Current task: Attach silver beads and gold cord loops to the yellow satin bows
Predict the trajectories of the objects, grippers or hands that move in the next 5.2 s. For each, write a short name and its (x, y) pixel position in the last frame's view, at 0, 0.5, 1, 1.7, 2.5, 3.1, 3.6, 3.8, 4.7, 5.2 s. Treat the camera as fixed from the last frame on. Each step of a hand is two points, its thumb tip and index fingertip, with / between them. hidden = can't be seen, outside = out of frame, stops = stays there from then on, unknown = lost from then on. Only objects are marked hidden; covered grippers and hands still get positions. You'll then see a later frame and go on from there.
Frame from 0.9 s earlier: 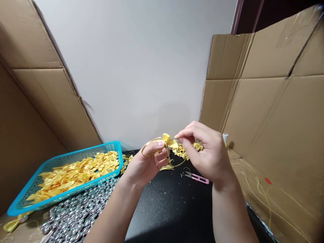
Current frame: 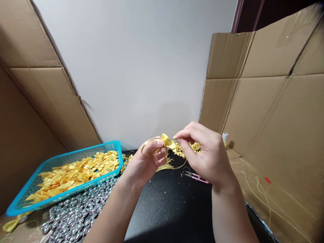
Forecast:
yellow satin bow with gold cord loop: (167, 141) (168, 142) (168, 140) (168, 141) (167, 142) (170, 143) (170, 142) (169, 141) (162, 136) (161, 136)
left hand: (165, 142)/(161, 145) (167, 145)/(162, 148) (167, 144)/(161, 147) (165, 142)/(160, 151) (164, 143)/(160, 149) (170, 146)/(164, 149) (171, 145)/(165, 150) (169, 144)/(164, 146) (161, 137)/(152, 136) (162, 137)/(156, 135)
right hand: (181, 138)/(175, 144) (180, 139)/(174, 146) (176, 138)/(172, 143) (178, 138)/(174, 145) (178, 138)/(174, 143) (178, 138)/(175, 145) (177, 137)/(173, 144) (175, 136)/(172, 143) (168, 133)/(165, 138) (167, 134)/(164, 138)

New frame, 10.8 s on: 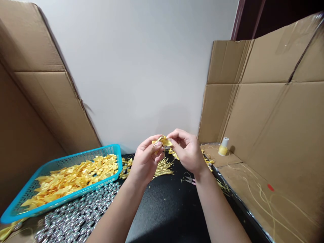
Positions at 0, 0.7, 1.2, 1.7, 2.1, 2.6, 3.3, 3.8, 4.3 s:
yellow satin bow with gold cord loop: (164, 141) (162, 140) (157, 137) (158, 140) (156, 142) (155, 142) (156, 143) (153, 140) (155, 139)
sewing needle with yellow thread: hidden hidden hidden hidden hidden (158, 139) (160, 140) (164, 135) (167, 133)
left hand: (163, 143)/(160, 138) (161, 141)/(157, 135) (160, 141)/(152, 137) (160, 145)/(158, 137) (159, 146)/(154, 138) (155, 140)/(151, 137) (157, 141)/(157, 141) (154, 139)/(156, 136) (155, 139)/(157, 136)
right hand: (168, 139)/(164, 143) (167, 138)/(163, 139) (162, 139)/(157, 139) (163, 140)/(160, 143) (160, 143)/(159, 145) (161, 139)/(160, 139) (161, 141)/(161, 141) (173, 134)/(174, 135) (175, 132)/(176, 130)

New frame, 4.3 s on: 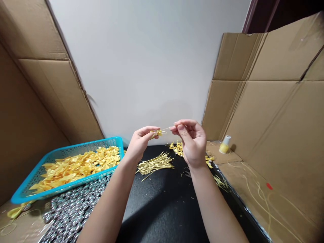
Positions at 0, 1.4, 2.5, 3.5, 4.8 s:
yellow satin bow with gold cord loop: (157, 133) (158, 130) (164, 134) (161, 133) (170, 161)
sewing needle with yellow thread: (171, 127) (185, 120) (188, 125) (215, 120) (196, 128)
left hand: (158, 133)/(159, 130) (159, 131)/(158, 130) (165, 133)/(168, 131) (162, 133)/(160, 134) (173, 159)/(173, 160)
right hand: (178, 126)/(180, 124) (182, 125)/(183, 125) (185, 127)/(189, 127) (213, 122)/(218, 121) (195, 130)/(198, 129)

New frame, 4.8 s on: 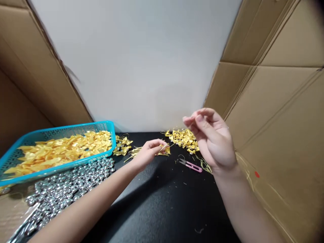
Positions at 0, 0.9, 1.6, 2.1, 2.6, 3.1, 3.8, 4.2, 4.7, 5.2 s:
yellow satin bow with gold cord loop: (164, 149) (159, 179) (160, 174) (162, 177) (162, 178) (162, 178) (160, 177) (162, 179) stops
sewing needle with yellow thread: (198, 115) (205, 156) (165, 180) (166, 182) (166, 183) (166, 183) (168, 175) hidden hidden hidden
left hand: (168, 147)/(167, 148) (160, 177)/(164, 176) (161, 182)/(161, 174) (161, 177)/(162, 178) (161, 178)/(162, 181) (162, 177)/(160, 180) (162, 179)/(159, 181) (163, 182)/(162, 183) (160, 180)/(159, 181) (161, 180)/(159, 182)
right hand: (197, 117)/(200, 116) (196, 160)/(201, 163) (165, 184)/(163, 182) (167, 187)/(169, 184) (168, 187)/(169, 185) (168, 187)/(169, 186) (171, 175)/(168, 174) (167, 179)/(167, 178) (165, 180)/(164, 181) (164, 181)/(164, 181)

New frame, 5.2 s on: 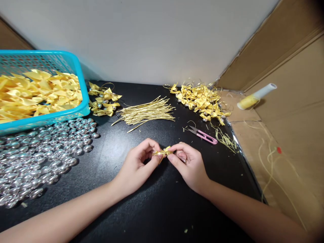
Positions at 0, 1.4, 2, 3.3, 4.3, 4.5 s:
left hand: (163, 154)/(160, 156) (163, 153)/(163, 160) (163, 148)/(163, 149) (166, 156)/(165, 154) (164, 155)/(161, 150) (161, 155)/(161, 157)
right hand: (168, 155)/(168, 154) (170, 153)/(171, 158) (171, 148)/(174, 155) (171, 153)/(174, 156) (172, 148)/(173, 154) (172, 146)/(174, 154)

